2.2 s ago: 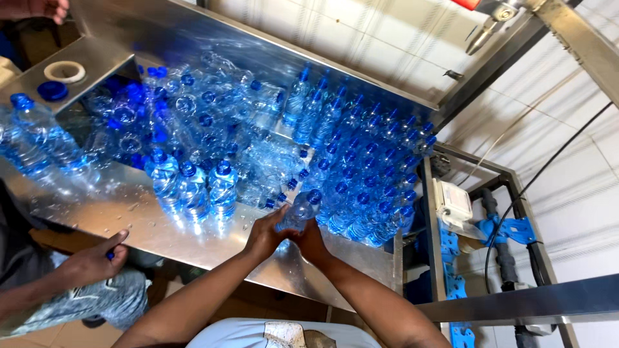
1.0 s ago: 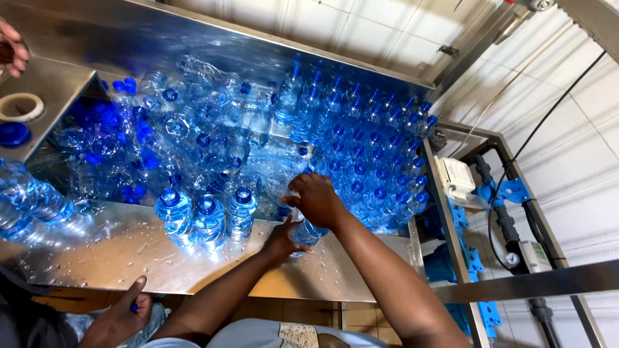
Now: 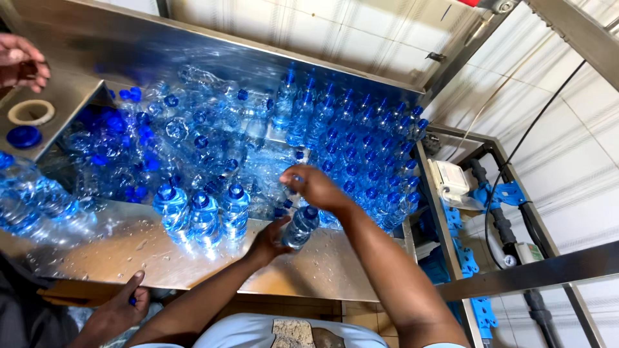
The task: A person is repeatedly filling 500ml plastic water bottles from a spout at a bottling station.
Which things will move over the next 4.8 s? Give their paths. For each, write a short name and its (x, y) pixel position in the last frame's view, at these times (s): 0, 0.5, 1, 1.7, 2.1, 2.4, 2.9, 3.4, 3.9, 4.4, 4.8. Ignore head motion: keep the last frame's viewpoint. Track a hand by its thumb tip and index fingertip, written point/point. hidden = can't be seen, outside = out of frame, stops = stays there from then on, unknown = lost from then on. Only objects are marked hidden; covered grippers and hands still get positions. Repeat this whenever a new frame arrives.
clear blue plastic bottle: (300, 227) (301, 227) (212, 264) (118, 252) (124, 244) stops
clear blue plastic bottle: (235, 212) (235, 212) (235, 212) (217, 242) (279, 232) (304, 230) (318, 226) stops
left hand: (296, 252)/(289, 216) (307, 247)/(295, 216) (230, 272)/(215, 247) (164, 260)/(116, 252) (280, 251)/(276, 225) (307, 241)/(309, 218) (329, 251)/(312, 214) (321, 239)/(316, 223) (334, 234)/(316, 217) (334, 238)/(316, 213) (329, 232)/(322, 213)
right hand: (283, 182)/(280, 180) (307, 196)/(307, 189) (251, 184)/(251, 186) (221, 226)/(215, 220) (282, 223)/(281, 213) (314, 217)/(314, 208) (309, 211)/(314, 211) (285, 192)/(287, 196) (285, 193)/(287, 191) stops

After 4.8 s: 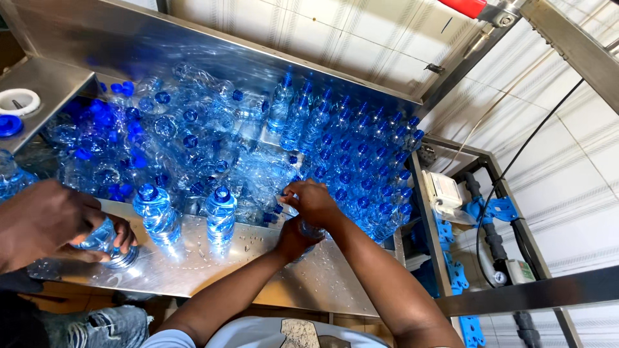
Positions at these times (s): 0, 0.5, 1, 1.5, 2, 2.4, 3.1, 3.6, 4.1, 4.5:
clear blue plastic bottle: (309, 230) (312, 229) (308, 138) outside (151, 2) outside (230, 30) (296, 166) (222, 265) (182, 231)
clear blue plastic bottle: (157, 216) (157, 216) (157, 216) (157, 216) (157, 216) (157, 216) (157, 216) (157, 216) (157, 208) (142, 206)
left hand: (322, 237)/(316, 218) (324, 245)/(307, 210) (329, 168)/(299, 141) (181, 37)/(138, 15) (177, 45)/(143, 19) (170, 39)/(124, 3) (256, 74)/(225, 35) (222, 147)/(215, 140) (186, 204)/(132, 184) (163, 197)/(123, 177)
right hand: (283, 199)/(285, 196) (282, 193)/(283, 195) (326, 88)/(307, 94) outside outside outside (212, 47)/(231, 18) (281, 174)/(292, 134) (225, 273)/(209, 234) (177, 241)/(175, 205)

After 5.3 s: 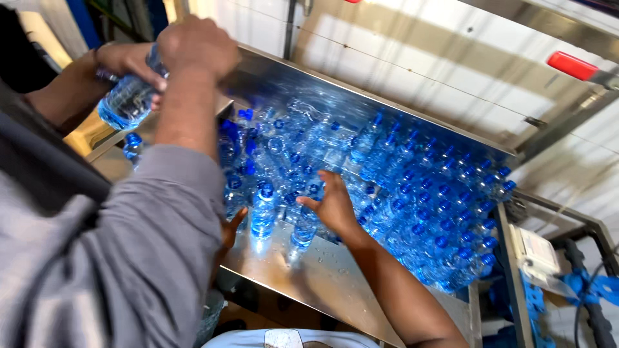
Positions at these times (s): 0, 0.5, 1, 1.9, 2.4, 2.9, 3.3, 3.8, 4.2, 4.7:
clear blue plastic bottle: (307, 219) (290, 219) (292, 215) stops
clear blue plastic bottle: hidden hidden hidden (494, 149) (488, 153) (507, 157) (518, 158) (511, 152) (520, 140) (517, 134)
red valve handle: (573, 66) (573, 66) (573, 66) (573, 66) (573, 66) (573, 66) (558, 76) (544, 87) hidden hidden
left hand: (227, 43)/(220, 48) (247, 214)/(221, 195) (276, 250)/(270, 235) (542, 123)/(519, 63) (470, 200)/(455, 160) (483, 199)/(463, 165) (577, 98)/(604, 38) (538, 89)/(547, 87) (540, 104)/(546, 98) (559, 101)/(549, 100)
right hand: (298, 199)/(320, 172) (275, 235)/(296, 221) (331, 241)/(328, 228) (464, 171)/(492, 152) (486, 169)/(487, 155) (503, 174)/(502, 158) (494, 174)/(518, 160) (488, 165)/(520, 157) (496, 152)/(529, 141) (478, 161)/(503, 137)

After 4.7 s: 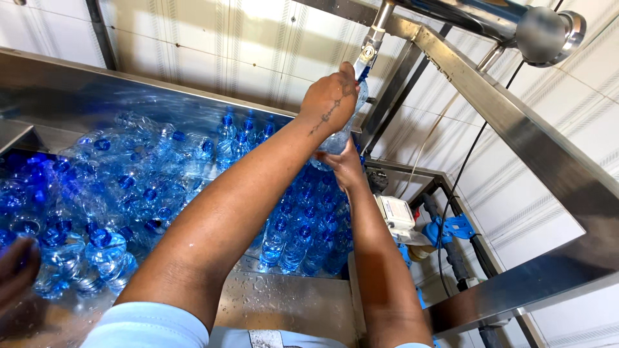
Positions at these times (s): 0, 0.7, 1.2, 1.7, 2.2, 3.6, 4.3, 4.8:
clear blue plastic bottle: (341, 120) (341, 119) (340, 121) (341, 120) (340, 120) (275, 193) (218, 272) (217, 272)
red valve handle: hidden hidden (353, 90) (354, 88) (354, 85) (338, 44) stops
left hand: (355, 85)/(349, 85) (356, 86)/(346, 82) (357, 89)/(346, 84) (357, 88)/(346, 82) (358, 87)/(344, 81) (335, 133)/(307, 97) (260, 229)/(244, 207) (259, 226)/(241, 212)
right hand: (314, 151)/(335, 124) (311, 156)/(332, 134) (305, 155)/(329, 134) (310, 153)/(335, 130) (307, 156)/(334, 132) (256, 227)/(272, 192) (188, 303)/(207, 266) (191, 299)/(202, 269)

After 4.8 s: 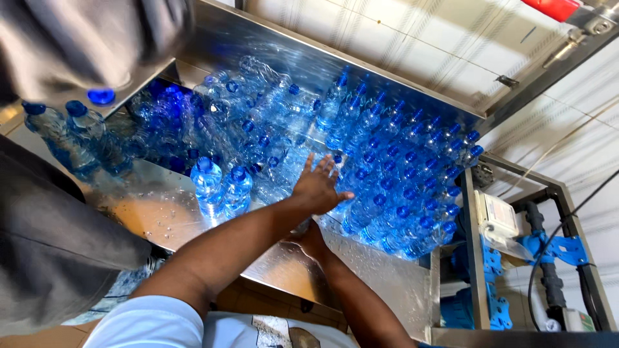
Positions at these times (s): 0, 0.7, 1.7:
clear blue plastic bottle: (301, 224) (296, 219) (240, 220)
left hand: (357, 193)/(335, 174) (350, 182)/(334, 178) (258, 191)/(249, 192)
right hand: (277, 241)/(287, 217) (274, 238)/(296, 214) (230, 246)/(250, 224)

